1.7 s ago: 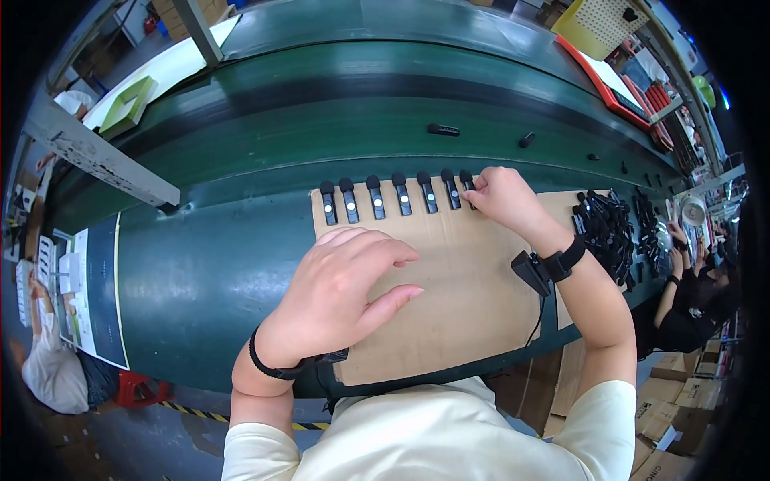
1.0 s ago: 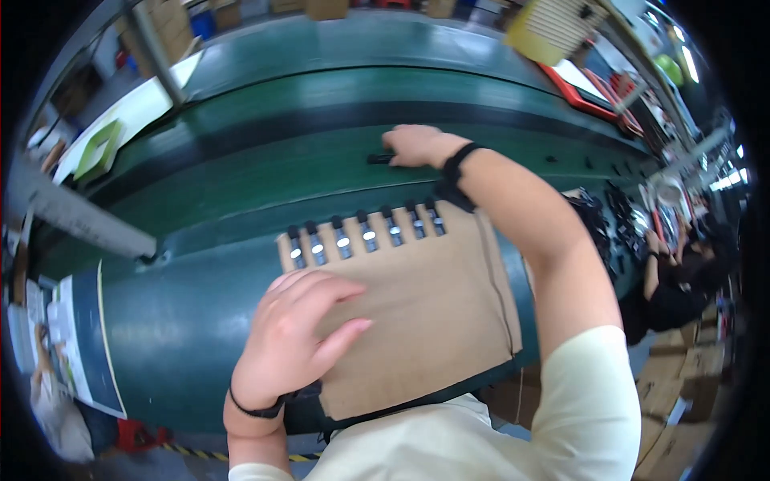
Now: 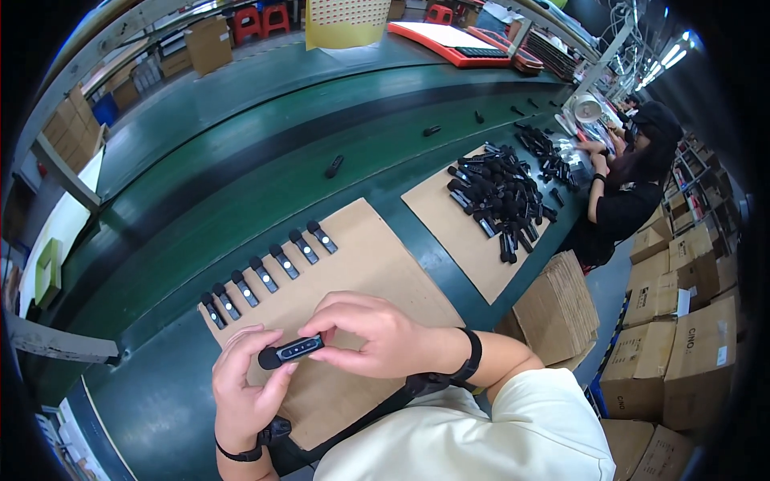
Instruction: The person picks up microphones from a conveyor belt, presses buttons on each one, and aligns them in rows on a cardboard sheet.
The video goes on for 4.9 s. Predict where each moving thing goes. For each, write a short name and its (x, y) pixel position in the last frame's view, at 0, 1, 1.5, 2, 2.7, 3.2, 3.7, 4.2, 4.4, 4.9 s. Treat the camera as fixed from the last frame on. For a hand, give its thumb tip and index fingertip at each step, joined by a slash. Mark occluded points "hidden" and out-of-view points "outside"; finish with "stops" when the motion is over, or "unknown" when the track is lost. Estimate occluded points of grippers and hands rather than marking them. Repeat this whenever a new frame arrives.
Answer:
black clip-on microphone: (292, 351) (299, 358) (299, 354) (344, 237) (336, 225) stops
black clip-on microphone: (334, 166) (334, 166) (334, 166) (334, 166) (334, 166) (334, 166) (334, 166) (224, 220) (229, 218) (523, 373)
black clip-on microphone: (432, 130) (432, 130) (432, 130) (432, 130) (432, 130) (432, 130) (356, 158) (358, 144) (383, 155) (512, 365)
left hand: (290, 364)/(276, 339) (303, 366)/(296, 349) (312, 370)/(297, 344) (296, 362)/(279, 332) (291, 363)/(275, 338) (210, 319)/(199, 306) (215, 232)/(206, 233) (217, 235)/(206, 232) (219, 222)/(211, 218) (365, 402)/(355, 383)
right hand: (318, 357)/(304, 334) (334, 361)/(323, 333) (334, 356)/(319, 332) (364, 246)/(367, 238) (352, 221)/(363, 213) (395, 178)/(400, 170) (367, 159)/(359, 150) (362, 151)/(359, 144) (381, 155)/(372, 151) (409, 386)/(399, 365)

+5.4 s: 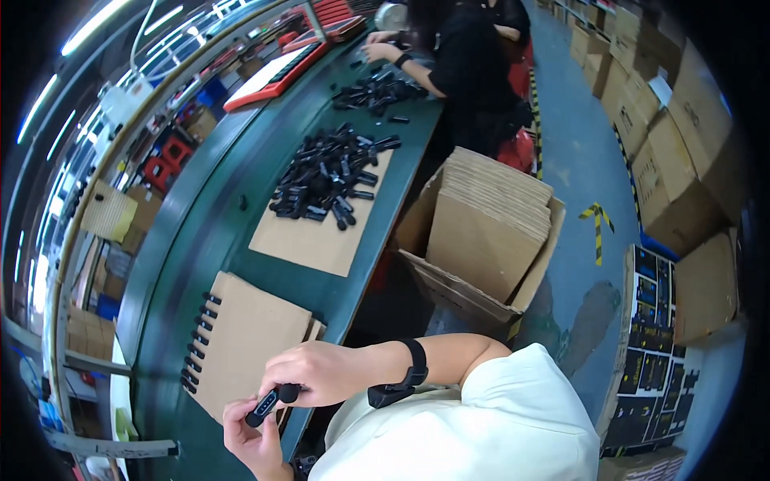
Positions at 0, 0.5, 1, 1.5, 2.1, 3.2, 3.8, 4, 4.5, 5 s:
black clip-on microphone: (262, 406) (283, 431) (260, 424) (253, 411) (213, 299) (216, 286) stops
black clip-on microphone: (289, 392) (301, 407) (279, 414) (270, 399) (204, 297) (210, 355) (227, 398) (230, 398) (233, 399) (241, 394)
left hand: (270, 411)/(253, 405) (276, 424)/(262, 421) (264, 424)/(250, 415) (262, 412)/(252, 404) (221, 435)/(208, 430) (223, 432)/(217, 428) (245, 408)/(226, 398) stops
right hand: (283, 404)/(271, 394) (298, 425)/(283, 413) (280, 416)/(270, 408) (271, 408)/(263, 396) (235, 298)/(239, 285) (242, 351)/(232, 340) (247, 399)/(228, 389) (249, 399)/(226, 390) (249, 401)/(225, 392) (248, 395)/(230, 386)

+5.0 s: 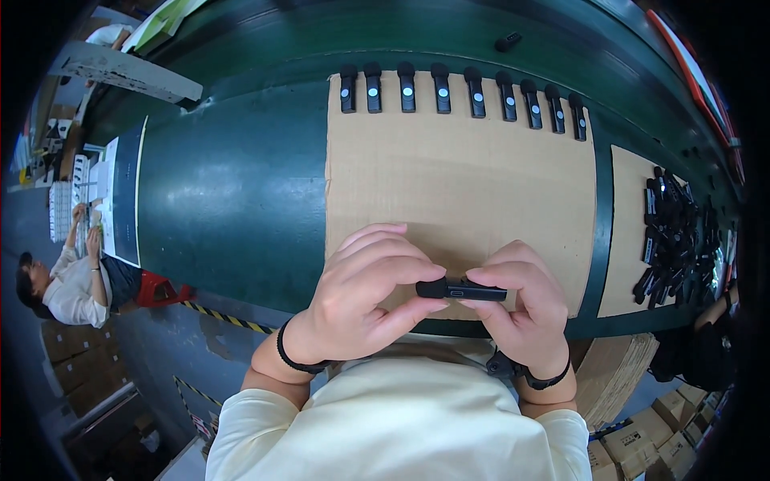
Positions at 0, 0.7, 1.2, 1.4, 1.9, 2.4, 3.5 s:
black clip-on microphone: (461, 290) (457, 306) (341, 208) (334, 157) (347, 153) (347, 140) (344, 137)
black clip-on microphone: (508, 41) (508, 41) (508, 41) (508, 41) (508, 41) (508, 41) (349, 33)
left hand: (433, 304)/(434, 274) (432, 307)/(451, 291) (339, 226)/(346, 204) (324, 176)/(331, 151) (342, 189)/(349, 160) (340, 176)/(344, 145) (342, 44)/(336, 37)
right hand: (462, 299)/(474, 272) (461, 330)/(465, 297) (481, 299)/(479, 286) (488, 291)/(487, 284) (493, 287)/(492, 281) (492, 289)/(491, 283) (510, 293)/(512, 285)

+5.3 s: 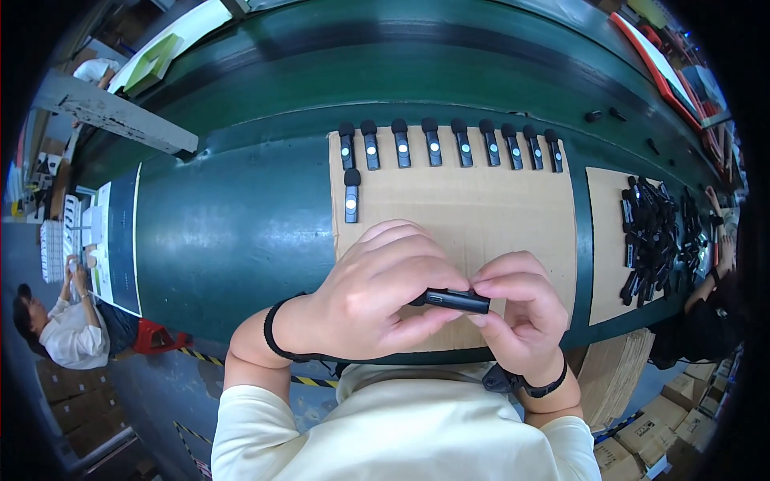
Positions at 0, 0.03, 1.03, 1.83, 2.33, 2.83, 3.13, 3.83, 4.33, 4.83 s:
black clip-on microphone: (451, 299) (449, 300) (376, 205) (378, 191) stops
black clip-on microphone: (593, 115) (593, 115) (593, 115) (593, 115) (553, 95) (487, 261) (436, 290) (432, 283) (431, 289) (429, 235)
left hand: (450, 316)/(457, 283) (448, 315)/(456, 282) (354, 183)/(330, 188) (364, 207)/(344, 206) (388, 254)/(375, 243) (437, 277)/(445, 244) (443, 303)/(458, 267) (440, 298)/(448, 269) (445, 304)/(457, 273) (437, 301)/(423, 277)
right hand: (465, 312)/(478, 282) (465, 311)/(478, 282) (407, 235)/(397, 223) (582, 162)/(579, 138) (565, 118)/(562, 105) (537, 284)/(539, 255) (490, 303)/(500, 277) (475, 300)/(490, 272) (473, 301)/(484, 277) (474, 253)/(470, 226)

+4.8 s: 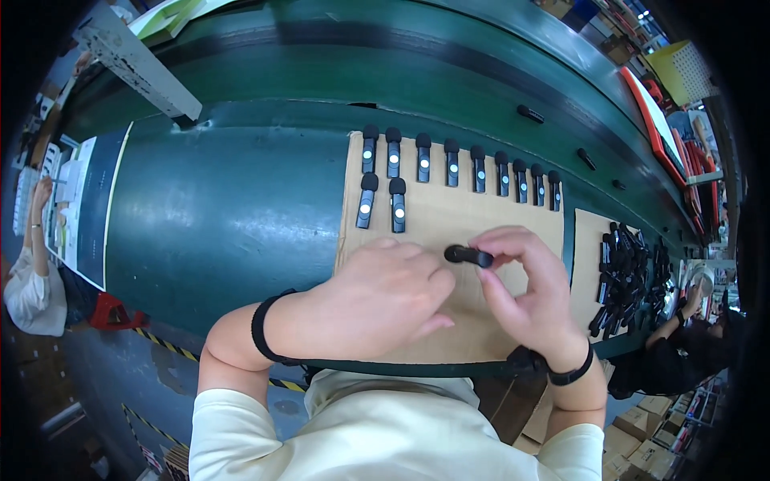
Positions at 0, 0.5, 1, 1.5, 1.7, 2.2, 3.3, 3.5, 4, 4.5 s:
black clip-on microphone: (468, 255) (425, 221) (425, 205) stops
black clip-on microphone: (531, 114) (531, 114) (531, 114) (490, 96) (484, 96) (471, 120) (473, 282) (473, 280) (475, 225) (453, 221)
left hand: (439, 316)/(431, 292) (428, 335)/(413, 310) (428, 335)/(414, 309) (431, 336)/(416, 309) (430, 335)/(417, 312) (444, 292)/(450, 253) (450, 302)/(466, 270) (451, 300)/(466, 271) (439, 316)/(433, 290) (431, 330)/(420, 304)
right hand: (482, 275)/(485, 250) (444, 254)/(435, 238) (469, 214)/(466, 193) (508, 104)/(508, 94) (499, 106)/(499, 95) (502, 143)/(497, 123) (471, 304)/(492, 277) (475, 303)/(493, 276) (483, 248)/(485, 227) (462, 255)/(458, 240)

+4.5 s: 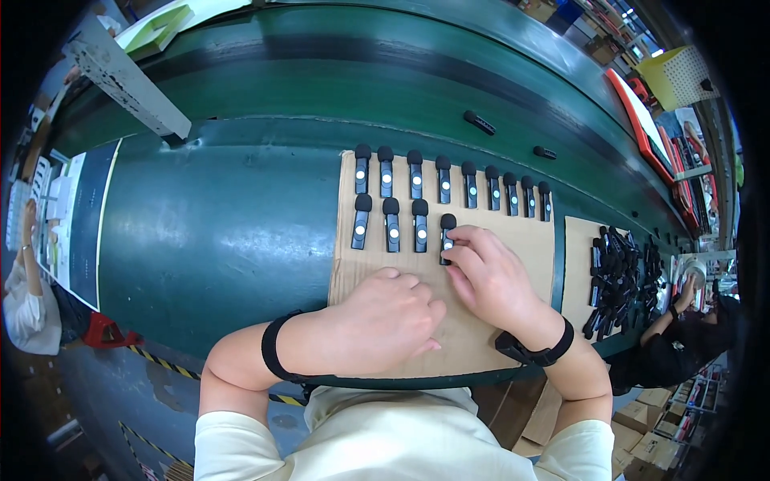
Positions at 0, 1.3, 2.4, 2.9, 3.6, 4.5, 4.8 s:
black clip-on microphone: (479, 121) (458, 112) (519, 173) (451, 391) (432, 349) (438, 339) (448, 347)
black clip-on microphone: (544, 152) (518, 141) (583, 269) (537, 394) (513, 347) (518, 339) (502, 341)
left hand: (429, 344)/(418, 320) (436, 102)/(432, 92) (443, 162)/(457, 139) (419, 383)/(422, 358) (417, 360)/(421, 339) (418, 346)/(438, 327) (426, 353)/(442, 336)
right hand: (456, 269)/(452, 255) (525, 146)/(521, 130) (557, 269)/(557, 247) (492, 376)/(504, 358) (472, 352)/(484, 334) (494, 344)/(505, 325) (477, 345)/(480, 328)

